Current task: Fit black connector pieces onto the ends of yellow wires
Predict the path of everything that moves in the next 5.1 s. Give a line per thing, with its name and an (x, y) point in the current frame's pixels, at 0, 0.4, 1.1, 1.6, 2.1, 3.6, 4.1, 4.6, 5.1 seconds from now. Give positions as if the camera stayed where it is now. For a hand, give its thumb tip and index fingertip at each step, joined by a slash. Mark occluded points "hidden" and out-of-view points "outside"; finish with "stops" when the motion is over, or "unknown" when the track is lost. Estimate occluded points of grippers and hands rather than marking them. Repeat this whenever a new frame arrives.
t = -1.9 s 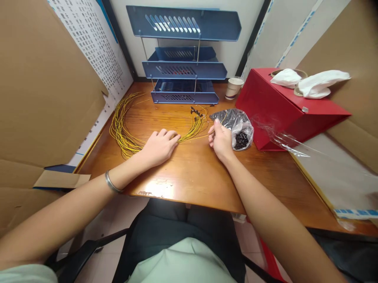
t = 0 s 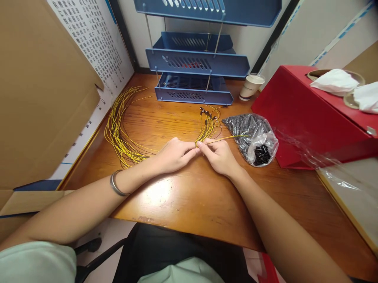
single yellow wire: (221, 139) (222, 134) (219, 129) (230, 122) (222, 114) (227, 117) (224, 122) (217, 119) (214, 120)
right hand: (197, 143)/(202, 157) (207, 134)/(211, 150) (197, 144)/(202, 152) (211, 130)/(212, 138) (200, 139)/(205, 145) (193, 148)/(196, 148) (205, 134)/(210, 141) (195, 145)/(199, 150) (197, 143)/(200, 145)

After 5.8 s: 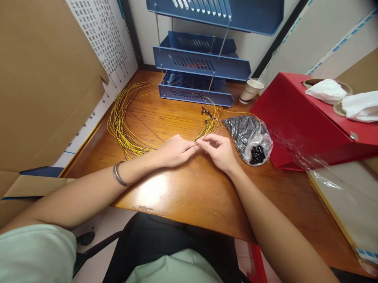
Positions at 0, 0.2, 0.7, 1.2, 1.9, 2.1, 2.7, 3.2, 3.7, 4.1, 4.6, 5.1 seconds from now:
single yellow wire: (215, 112) (229, 109) (223, 99) (240, 101) (225, 101) (225, 102) (247, 105) (218, 110) (232, 110) (226, 114) (224, 120) (227, 121)
thin dark wire: (148, 127) (148, 127) (148, 127) (148, 127) (148, 127) (148, 127) (148, 127) (148, 127) (148, 127) (148, 127) (169, 148) (163, 147)
left hand: (199, 148)/(189, 157) (200, 148)/(189, 157) (199, 148)/(189, 157) (199, 149)/(188, 157) (199, 149)/(191, 157) (200, 149)/(190, 157) (199, 148)/(188, 156) (199, 149)/(189, 156) (199, 148)/(188, 156) (193, 171)/(197, 151) (159, 143)/(157, 143) (151, 143)/(151, 143)
right hand: (195, 142)/(198, 145) (204, 134)/(207, 142) (196, 142)/(199, 146) (203, 135)/(204, 140) (195, 139)/(201, 150) (199, 136)/(205, 150) (220, 125)/(221, 137) (200, 137)/(207, 147) (215, 127)/(218, 138) stops

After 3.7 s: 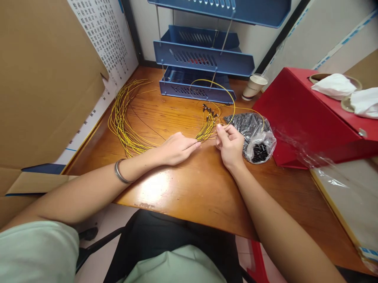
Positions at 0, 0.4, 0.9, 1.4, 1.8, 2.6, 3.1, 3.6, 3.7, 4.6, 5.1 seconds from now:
single yellow wire: (234, 107) (229, 111) (227, 117) (229, 117) (229, 119) (228, 119) (228, 119) (227, 118) (227, 119) (234, 118) (227, 125)
thin dark wire: (149, 127) (149, 127) (170, 145) (164, 144) (164, 138) (146, 141) (129, 131) (121, 126) hidden hidden hidden
left hand: (200, 145)/(189, 154) (194, 168)/(199, 148) (160, 140)/(158, 141) (152, 140)/(152, 141) (145, 129)/(143, 130) (138, 112)/(140, 111) (116, 90)/(124, 84) (129, 99)/(132, 91) (140, 108)/(140, 104) (172, 155)/(164, 149) (212, 131)/(200, 128)
right hand: (218, 124)/(220, 135) (218, 125)/(219, 136) (215, 127)/(218, 138) (217, 126)/(220, 138) (217, 126)/(221, 139) (215, 127)/(220, 141) (214, 128)/(219, 142) (213, 127)/(220, 142) (214, 127)/(219, 142) (226, 128)/(228, 145) (218, 139)/(221, 155)

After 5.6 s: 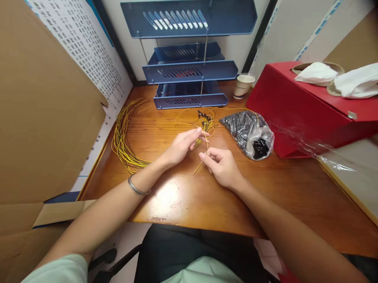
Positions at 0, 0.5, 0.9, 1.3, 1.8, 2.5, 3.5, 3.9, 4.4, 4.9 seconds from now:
single yellow wire: (206, 141) (212, 132) (223, 123) (230, 127) (231, 128) (229, 128) stops
left hand: (202, 130)/(210, 139) (204, 136)/(209, 151) (209, 148)/(207, 156) (210, 148)/(208, 153) (209, 145)/(207, 150) (210, 147)/(209, 152) (212, 148)/(211, 144) (210, 147)/(207, 148) stops
right hand: (200, 155)/(210, 167) (204, 146)/(212, 163) (213, 135)/(219, 151) (210, 140)/(214, 148) (211, 142)/(213, 145) stops

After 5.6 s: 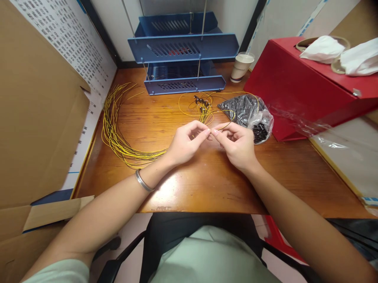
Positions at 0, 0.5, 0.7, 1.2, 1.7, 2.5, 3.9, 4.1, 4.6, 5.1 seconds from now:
left hand: (215, 131)/(209, 136) (212, 128)/(208, 135) (208, 127)/(208, 134) (212, 134)/(212, 134) (211, 133)/(211, 131) (210, 130)/(206, 137) (208, 133)/(207, 135) (208, 133)/(206, 137) (210, 130)/(205, 144) (207, 128)/(205, 136)

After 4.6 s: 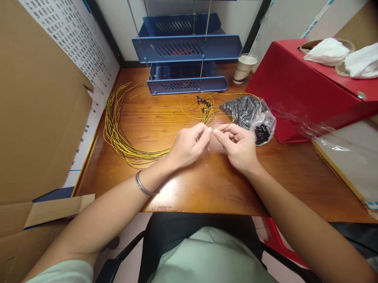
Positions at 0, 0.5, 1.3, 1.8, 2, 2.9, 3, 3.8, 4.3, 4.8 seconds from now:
single yellow wire: (233, 116) (235, 115) (234, 116) (236, 115) (236, 115) (235, 115) (235, 115) (242, 113) (239, 114) (238, 114)
left hand: (213, 130)/(207, 144) (209, 128)/(208, 137) (211, 129)/(207, 142) (205, 126)/(206, 129) (211, 136)/(210, 132) (209, 128)/(205, 136) (209, 128)/(205, 136) (204, 122)/(202, 132) (211, 132)/(211, 130) (209, 132)/(210, 130)
right hand: (212, 131)/(214, 135) (214, 130)/(216, 133) (215, 132)/(215, 134) (216, 130)/(217, 133) (215, 130)/(216, 133) (214, 131)/(215, 134) (214, 131)/(214, 134) (221, 125)/(223, 129) (218, 127)/(220, 131) (218, 128)/(219, 131)

